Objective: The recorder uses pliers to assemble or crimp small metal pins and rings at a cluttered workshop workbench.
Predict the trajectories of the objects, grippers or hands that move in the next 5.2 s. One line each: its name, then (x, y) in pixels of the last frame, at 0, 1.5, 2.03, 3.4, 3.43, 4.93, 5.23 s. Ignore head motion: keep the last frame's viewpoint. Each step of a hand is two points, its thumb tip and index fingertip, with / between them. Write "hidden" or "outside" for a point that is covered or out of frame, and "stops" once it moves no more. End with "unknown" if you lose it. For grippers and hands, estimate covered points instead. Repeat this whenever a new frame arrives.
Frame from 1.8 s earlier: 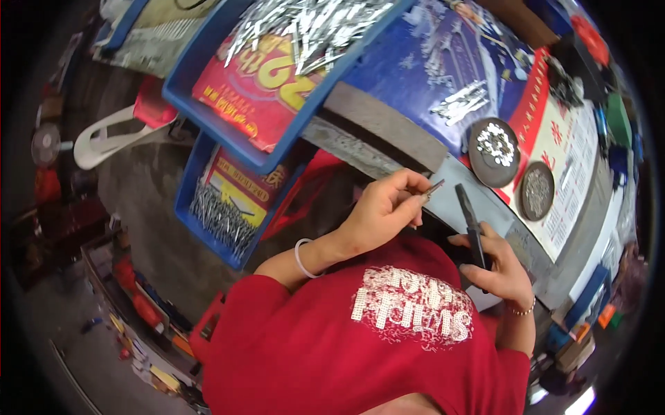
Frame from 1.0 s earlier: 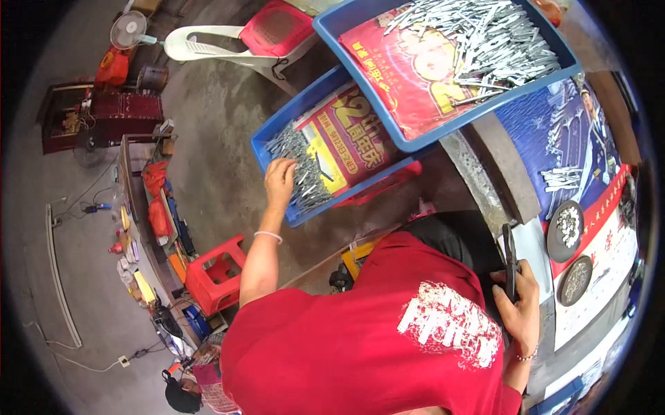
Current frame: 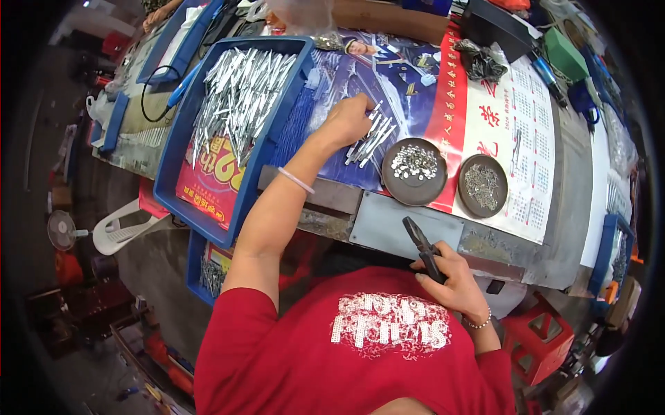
black pliers: (425, 250) (404, 212) (403, 223) (393, 240) (393, 241) (393, 247) (392, 252)
thin silver metal strip: (372, 109) (353, 195) (341, 203) (352, 219) (352, 220) (355, 225) (352, 229)
left hand: (364, 119)/(366, 108) (358, 199)/(356, 194) (337, 195)/(343, 194) (349, 212)/(352, 220) (350, 213)/(353, 221) (353, 222)/(354, 229) (351, 226)/(352, 232)
right hand: (422, 280)/(419, 267) (408, 237)/(405, 220) (401, 256)/(411, 241) (400, 291)/(404, 260) (400, 289)/(404, 259) (403, 286)/(412, 266) (404, 293)/(409, 274)

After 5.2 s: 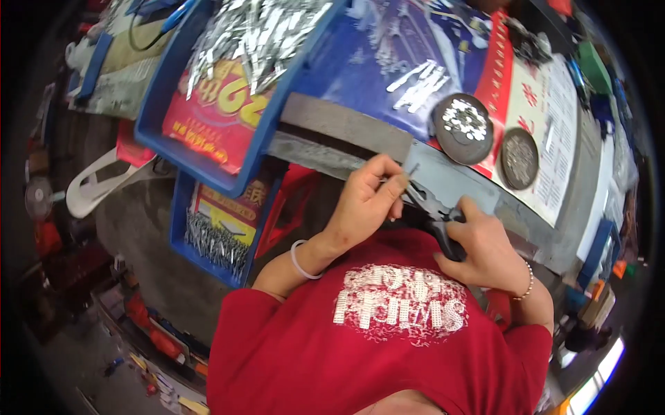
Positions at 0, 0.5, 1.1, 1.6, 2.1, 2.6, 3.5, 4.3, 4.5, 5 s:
black pliers: (437, 213) (424, 211) (437, 210) (469, 224) (456, 209) (470, 197) (455, 172) (445, 206) stops
thin silver metal strip: (405, 181) (222, 233) hidden hidden hidden hidden hidden hidden hidden hidden
thin silver metal strip: (408, 76) (408, 76) (408, 76) (420, 62) (387, 78) (420, 142) (413, 147) (416, 171) stops
left hand: (405, 177)/(403, 184) (223, 232)/(224, 232) (268, 215)/(268, 208) (405, 68)/(411, 55) (384, 90)/(388, 71) (423, 148)/(424, 143) (424, 157)/(425, 150) (413, 164)/(415, 173) (414, 166)/(415, 175) (415, 169)/(411, 178)
right hand: (448, 259)/(453, 239) (441, 251)/(434, 236) (439, 251)/(436, 235) (461, 258)/(459, 246) (450, 244)/(448, 229) (456, 231)/(456, 215) (466, 208)/(465, 194) (446, 256)/(463, 232) (446, 259)/(461, 229) (446, 266)/(454, 238)

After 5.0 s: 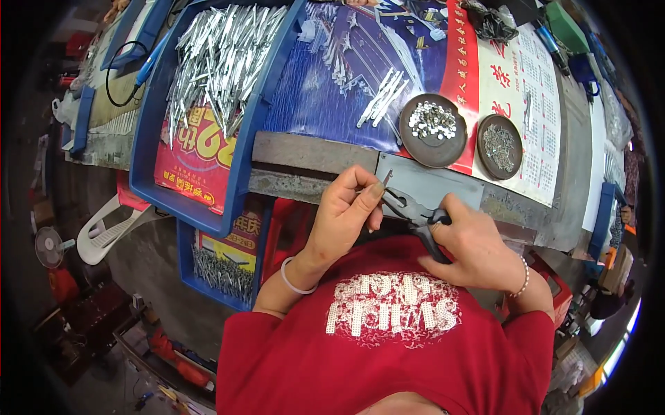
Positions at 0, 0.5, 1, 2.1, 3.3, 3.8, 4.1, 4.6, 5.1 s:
black pliers: (418, 214) (417, 212) (417, 216) (396, 223) (434, 218) (444, 211) (445, 213) (442, 205) (437, 184)
thin silver metal strip: (381, 188) (382, 186) (380, 185) (227, 282) hidden hidden hidden hidden hidden
thin silver metal strip: hidden hidden hidden hidden (379, 96) (379, 96) (377, 86) (349, 101) (377, 150)
left hand: (378, 184)/(378, 193) (378, 183)/(379, 192) (377, 183)/(377, 191) (226, 278)/(224, 276) outside/(435, 388) (436, 271)/(440, 240) (381, 97)/(365, 91) (344, 107)/(348, 100) (380, 154)/(383, 143)
right hand: (430, 271)/(436, 242) (429, 260)/(439, 236) (427, 276)/(435, 249) (417, 266)/(405, 240) (439, 269)/(430, 242) (448, 257)/(440, 234) (446, 260)/(440, 238) (442, 245)/(436, 228) (430, 219)/(428, 195)

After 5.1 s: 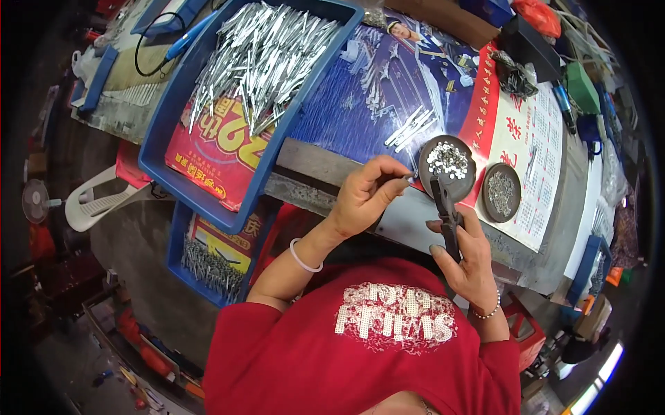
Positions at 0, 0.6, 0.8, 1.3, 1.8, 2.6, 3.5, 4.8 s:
black pliers: (447, 218) (480, 226) (431, 211) (429, 232) (421, 237) (424, 246) (417, 239) (412, 247)
thin silver metal strip: (400, 178) (395, 188) (389, 188) (386, 205) (394, 210) (396, 210) (395, 213) (389, 219)
left hand: (402, 183)/(406, 173) (402, 195)/(402, 189) (398, 199)/(399, 192) (382, 196)/(389, 199) (390, 202)/(393, 209) (393, 207)/(391, 214) (392, 209)/(390, 217) (388, 215)/(385, 222)
right hand: (435, 248)/(436, 226) (447, 243)/(458, 239) (434, 246)/(446, 238) (429, 269)/(446, 255) (427, 283)/(438, 255) (435, 306)/(421, 272) (430, 278)/(435, 255) (431, 297)/(427, 278)

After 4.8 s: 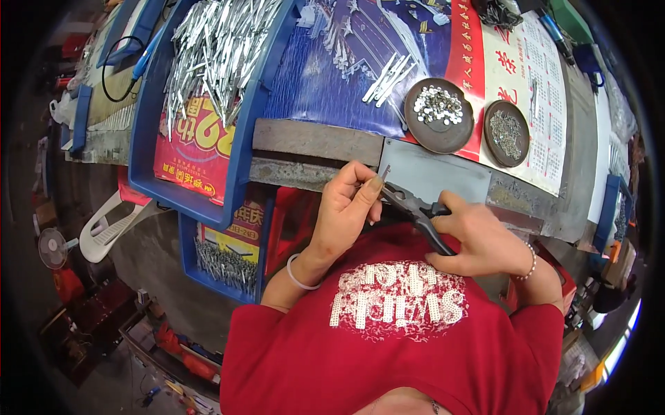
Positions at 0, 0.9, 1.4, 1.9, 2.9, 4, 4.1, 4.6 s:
black pliers: (416, 210) (393, 208) (411, 211) (462, 208) (450, 175) (435, 178) (434, 181) (422, 196)
thin silver metal strip: (380, 183) (207, 263) hidden hidden hidden hidden hidden hidden
thin silver metal strip: hidden hidden hidden (384, 64) (386, 136) (373, 156) (375, 159) (380, 169)
left hand: (379, 178)/(377, 187) (206, 265)/(205, 262) (297, 209)/(295, 201) (374, 69)/(375, 52) (383, 138)/(392, 130) (368, 148)/(375, 151) (369, 151)/(376, 155) (374, 161)/(379, 169)
right hand: (444, 262)/(438, 242) (408, 243)/(403, 229) (417, 249)/(411, 235) (456, 246)/(452, 232) (442, 215)/(438, 193) (440, 216)/(451, 198) (439, 221)/(451, 201) (440, 249)/(445, 215)

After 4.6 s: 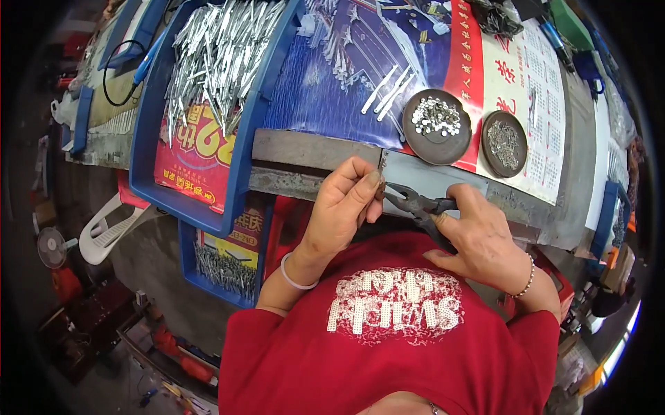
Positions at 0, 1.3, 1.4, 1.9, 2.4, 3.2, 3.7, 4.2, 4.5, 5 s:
black pliers: (419, 205) (412, 208) (412, 208) (412, 208) (409, 207) (419, 215) (421, 207) (448, 218) (462, 213) (440, 194)
thin silver metal strip: (377, 181) (379, 184) (379, 184) (373, 183) (375, 185) (230, 258) hidden hidden hidden hidden
thin silver metal strip: (379, 89) (379, 89) (379, 89) (379, 89) (379, 89) (379, 89) (379, 89) (382, 71) (383, 62) (372, 148)
left hand: (371, 172)/(376, 180) (376, 180)/(376, 187) (376, 181)/(376, 189) (370, 176)/(371, 187) (373, 182)/(373, 191) (230, 253)/(232, 253) (223, 256)/(223, 253) (386, 80)/(388, 66) (374, 75)/(373, 60) (370, 152)/(375, 142)
right hand: (436, 258)/(441, 225) (430, 254)/(434, 227) (431, 252)/(434, 226) (428, 268)/(432, 238) (432, 251)/(432, 226) (436, 253)/(423, 232) (429, 248)/(422, 232) (451, 253)/(447, 242) (456, 247)/(454, 236) (432, 233)/(427, 216)

